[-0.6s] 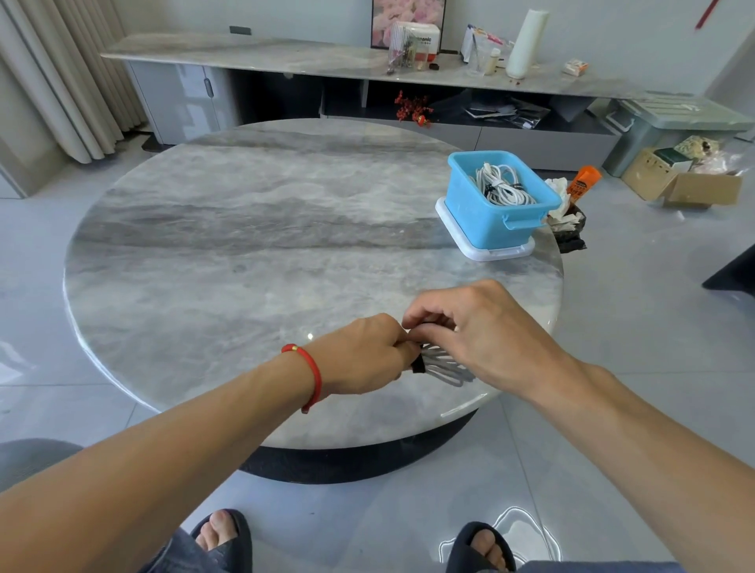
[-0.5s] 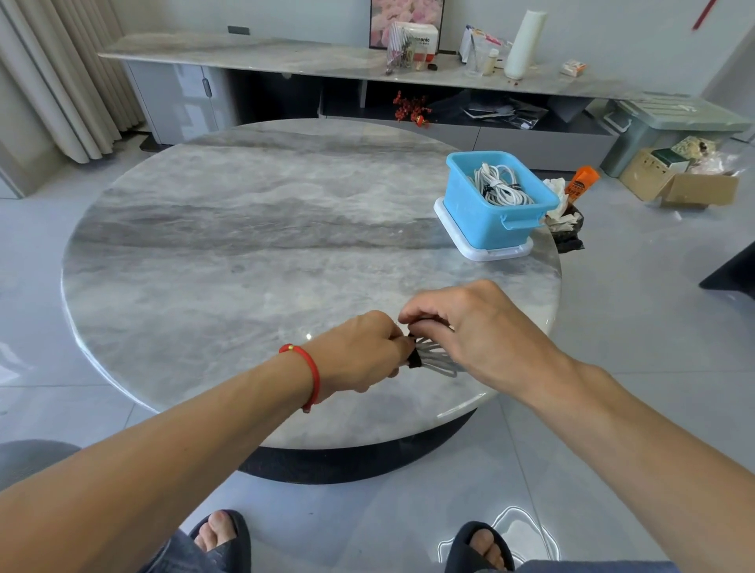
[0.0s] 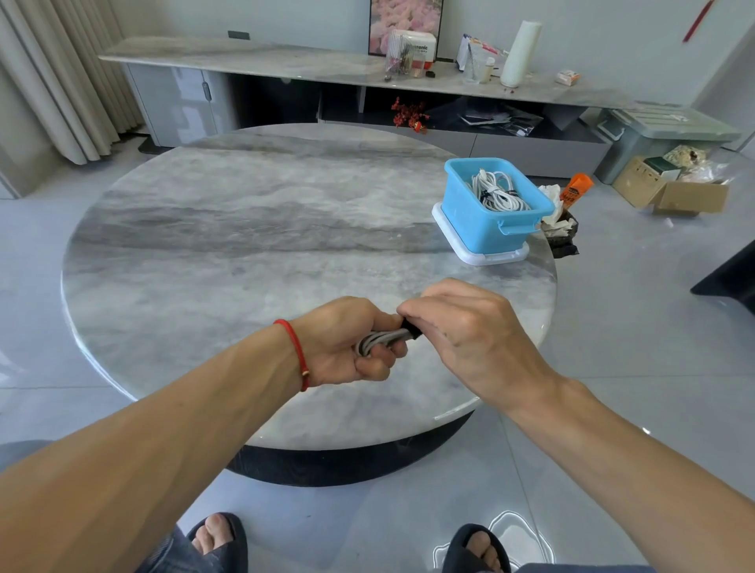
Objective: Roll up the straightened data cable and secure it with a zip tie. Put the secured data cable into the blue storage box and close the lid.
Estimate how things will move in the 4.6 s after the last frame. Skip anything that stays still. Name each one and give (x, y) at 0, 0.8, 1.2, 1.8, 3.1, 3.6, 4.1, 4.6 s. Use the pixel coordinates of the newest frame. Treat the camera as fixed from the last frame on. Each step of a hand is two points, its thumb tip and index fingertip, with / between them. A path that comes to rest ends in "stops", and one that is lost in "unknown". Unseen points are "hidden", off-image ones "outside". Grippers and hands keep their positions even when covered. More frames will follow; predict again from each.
coiled white data cable with black tie: (403, 332) (407, 291) (490, 217) (469, 158) (453, 156) (453, 156) (374, 294) (374, 299)
blue plastic storage box: (493, 209) (493, 209) (493, 209) (493, 209) (463, 178) (377, 292) stops
left hand: (396, 329)/(412, 340) (402, 299)/(408, 300) (432, 208)/(468, 250) (445, 211)/(461, 217) (405, 168)/(388, 157) (362, 240)/(337, 258) (365, 234)/(347, 249) (359, 280)/(365, 284)
right hand: (427, 321)/(411, 316) (435, 306)/(421, 280) (491, 235)/(496, 207) (487, 176)/(482, 194) (534, 174)/(533, 174) (439, 268)/(432, 275) (383, 295)/(383, 285) (379, 294)/(386, 282)

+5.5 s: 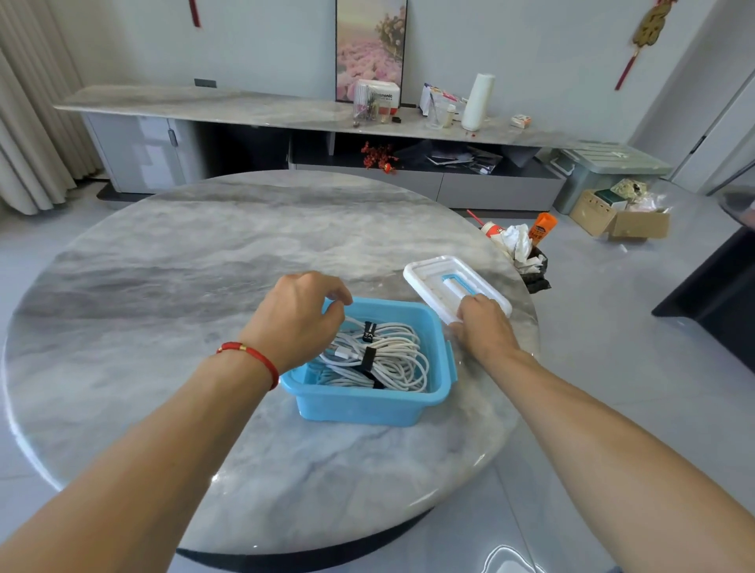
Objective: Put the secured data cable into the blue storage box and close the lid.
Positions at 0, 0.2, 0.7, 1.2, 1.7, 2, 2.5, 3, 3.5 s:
blue plastic storage box: (369, 369) (369, 369) (369, 369) (369, 369) (384, 423) (370, 417) (375, 408) (403, 306) (334, 218)
white box lid with blue handle: (455, 289) (460, 259) (381, 344) (372, 347) (371, 348) (366, 349) (370, 341) (401, 267) (331, 187)
left hand: (333, 296)/(349, 293) (314, 294)/(329, 284) (390, 343)/(397, 309) (379, 365)/(393, 327) (382, 365)/(394, 330) (328, 344)/(266, 324) (322, 328)/(294, 313) (377, 273)/(345, 243) (308, 190)/(291, 204)
right hand: (457, 320)/(465, 313) (482, 299)/(485, 297) (436, 391)/(438, 378) (434, 355)/(436, 351) (438, 358)/(438, 362) (444, 357)/(439, 362) (440, 348)/(435, 353) (451, 275)/(447, 290) (366, 201)/(376, 191)

